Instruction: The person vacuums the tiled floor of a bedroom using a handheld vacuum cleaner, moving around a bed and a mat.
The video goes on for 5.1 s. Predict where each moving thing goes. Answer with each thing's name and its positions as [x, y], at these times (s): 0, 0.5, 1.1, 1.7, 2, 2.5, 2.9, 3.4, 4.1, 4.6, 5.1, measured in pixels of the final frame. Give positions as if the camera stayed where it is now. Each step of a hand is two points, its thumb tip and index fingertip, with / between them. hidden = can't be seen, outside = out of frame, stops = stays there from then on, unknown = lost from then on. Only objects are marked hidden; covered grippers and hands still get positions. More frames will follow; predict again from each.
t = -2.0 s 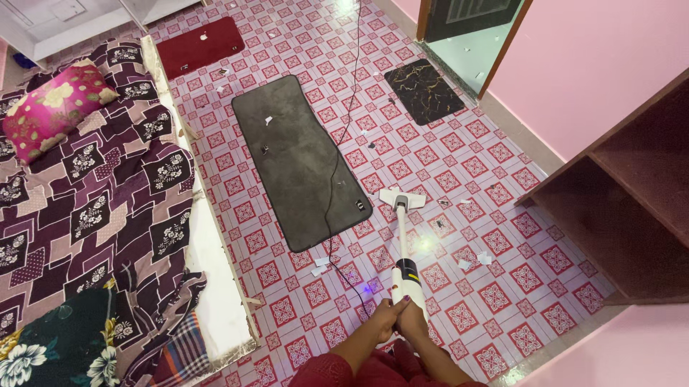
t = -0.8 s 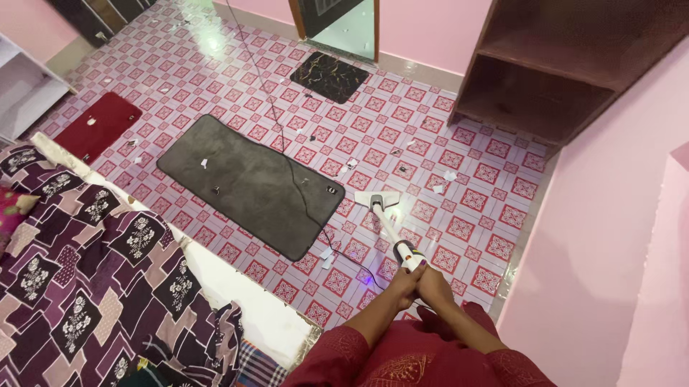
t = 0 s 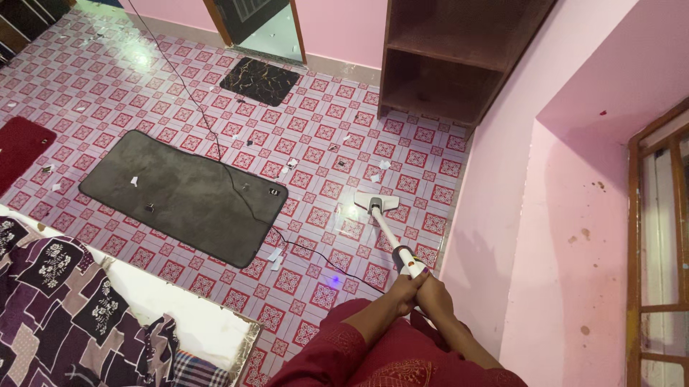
white stick vacuum cleaner: [399, 252] [414, 223] [411, 170] [413, 135] [417, 113] [413, 102] [397, 104] [376, 97] [350, 85] [362, 94] [397, 104]
left hand: [426, 271]/[426, 274] [443, 248]/[442, 254] [432, 188]/[435, 198] [437, 149]/[440, 159] [442, 122]/[445, 132] [439, 111]/[436, 126] [423, 112]/[422, 127] [403, 104]/[402, 118] [369, 87]/[371, 103] [385, 92]/[384, 104] [427, 104]/[423, 114]
right hand: [416, 278]/[419, 281] [435, 254]/[437, 256] [422, 192]/[419, 195] [428, 159]/[426, 157] [438, 132]/[434, 130] [438, 111]/[433, 111] [424, 117]/[421, 118] [402, 110]/[399, 112] [370, 97]/[369, 100] [385, 101]/[389, 102] [426, 112]/[430, 112]

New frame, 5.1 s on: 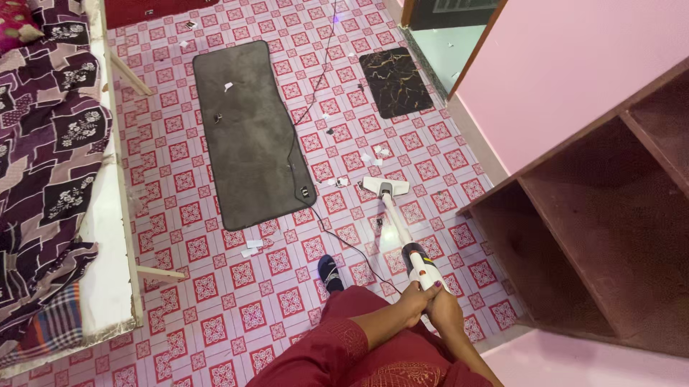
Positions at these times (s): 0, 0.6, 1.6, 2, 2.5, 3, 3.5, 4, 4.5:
white stick vacuum cleaner: [412, 252] [446, 269] [453, 203] [434, 170] [429, 152] [438, 170] [434, 220] [458, 229] [474, 237]
left hand: [438, 284]/[432, 282] [466, 309]/[465, 311] [476, 230]/[476, 241] [461, 191]/[461, 203] [446, 167]/[446, 180] [463, 189]/[461, 200] [452, 242]/[449, 251] [474, 249]/[473, 263] [491, 251]/[491, 260]
right hand: [423, 295]/[432, 295] [450, 314]/[459, 316] [463, 247]/[462, 243] [451, 204]/[450, 198] [445, 187]/[446, 184] [454, 205]/[455, 202] [446, 253]/[449, 250] [478, 269]/[479, 267] [497, 266]/[496, 263]

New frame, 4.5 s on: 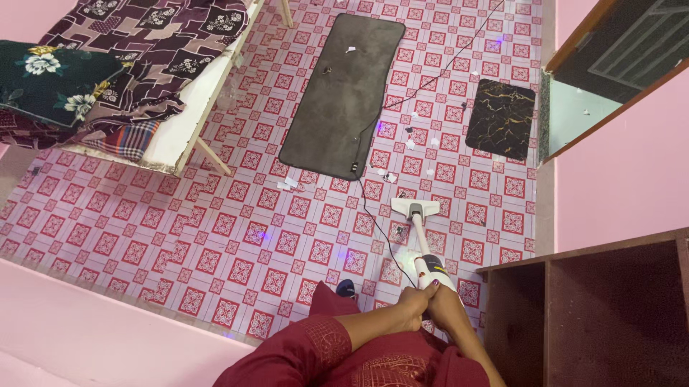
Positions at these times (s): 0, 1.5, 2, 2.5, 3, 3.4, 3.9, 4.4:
white stick vacuum cleaner: [428, 260] [382, 162] [393, 148] [403, 116] [392, 117] [367, 159] [344, 205] [328, 207]
left hand: [435, 282]/[434, 294] [375, 183]/[377, 196] [383, 165]/[377, 177] [397, 134]/[390, 143] [386, 130]/[379, 141] [361, 170]/[357, 178] [338, 220]/[335, 223] [321, 225]/[324, 232]
right hand: [424, 292]/[429, 292] [361, 181]/[369, 183] [376, 178]/[384, 175] [387, 138]/[395, 140] [371, 142]/[380, 143] [346, 182]/[356, 183] [318, 227]/[330, 229] [299, 230]/[309, 232]

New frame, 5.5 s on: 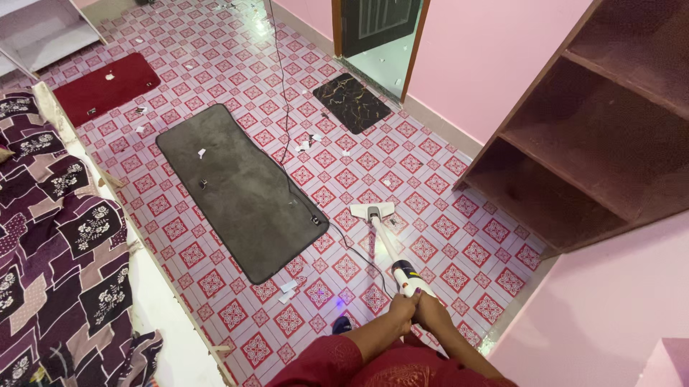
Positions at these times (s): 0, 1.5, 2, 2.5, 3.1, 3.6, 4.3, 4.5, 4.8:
white stick vacuum cleaner: [401, 267] [438, 222] [446, 188] [454, 161] [443, 155] [415, 139] [373, 137] [366, 133] [360, 126]
left hand: [419, 287]/[415, 296] [469, 248]/[464, 257] [476, 204]/[473, 215] [480, 177]/[481, 185] [469, 169]/[470, 178] [439, 154]/[442, 162] [390, 152]/[393, 166] [381, 148]/[385, 160] [370, 144]/[369, 158]
right hand: [408, 311]/[414, 305] [460, 263]/[462, 260] [472, 215]/[472, 214] [486, 185]/[484, 184] [473, 175]/[471, 174] [442, 162]/[441, 160] [391, 158]/[393, 161] [381, 154]/[383, 156] [370, 145]/[374, 146]

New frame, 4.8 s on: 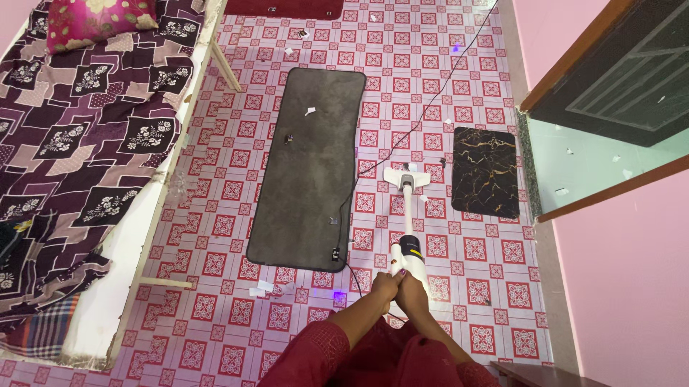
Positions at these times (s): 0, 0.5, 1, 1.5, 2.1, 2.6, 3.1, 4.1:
white stick vacuum cleaner: [409, 243] [405, 233] [412, 198] [427, 150] [443, 123] [445, 106] [440, 90] [483, 54]
left hand: [403, 271]/[393, 278] [392, 253]/[384, 258] [398, 211]/[392, 216] [415, 165]/[408, 174] [435, 140]/[425, 148] [452, 122]/[438, 129] [441, 103]/[428, 110] [481, 71]/[465, 80]
right hand: [394, 279]/[400, 280] [382, 261]/[393, 265] [395, 219]/[400, 222] [408, 169]/[416, 173] [428, 138]/[435, 144] [439, 120]/[443, 128] [430, 104]/[436, 109] [471, 68]/[477, 75]

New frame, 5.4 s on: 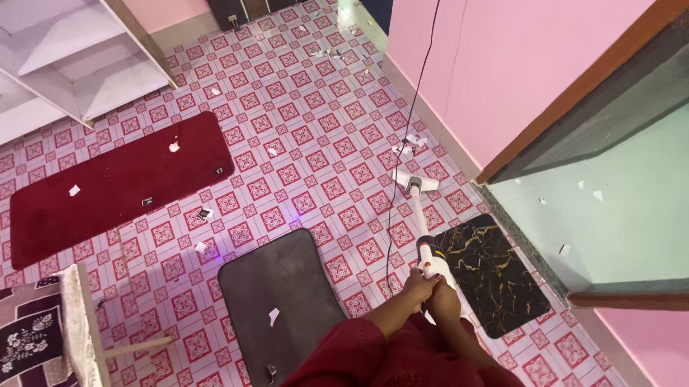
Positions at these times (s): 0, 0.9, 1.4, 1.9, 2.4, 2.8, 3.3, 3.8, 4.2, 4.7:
white stick vacuum cleaner: [426, 243] [422, 294] [442, 377] outside outside outside outside outside outside outside
left hand: [439, 276]/[423, 274] [433, 330]/[418, 327] outside outside outside outside outside outside outside outside
right hand: [426, 285]/[436, 282] [421, 339]/[431, 337] outside outside outside outside outside outside outside outside

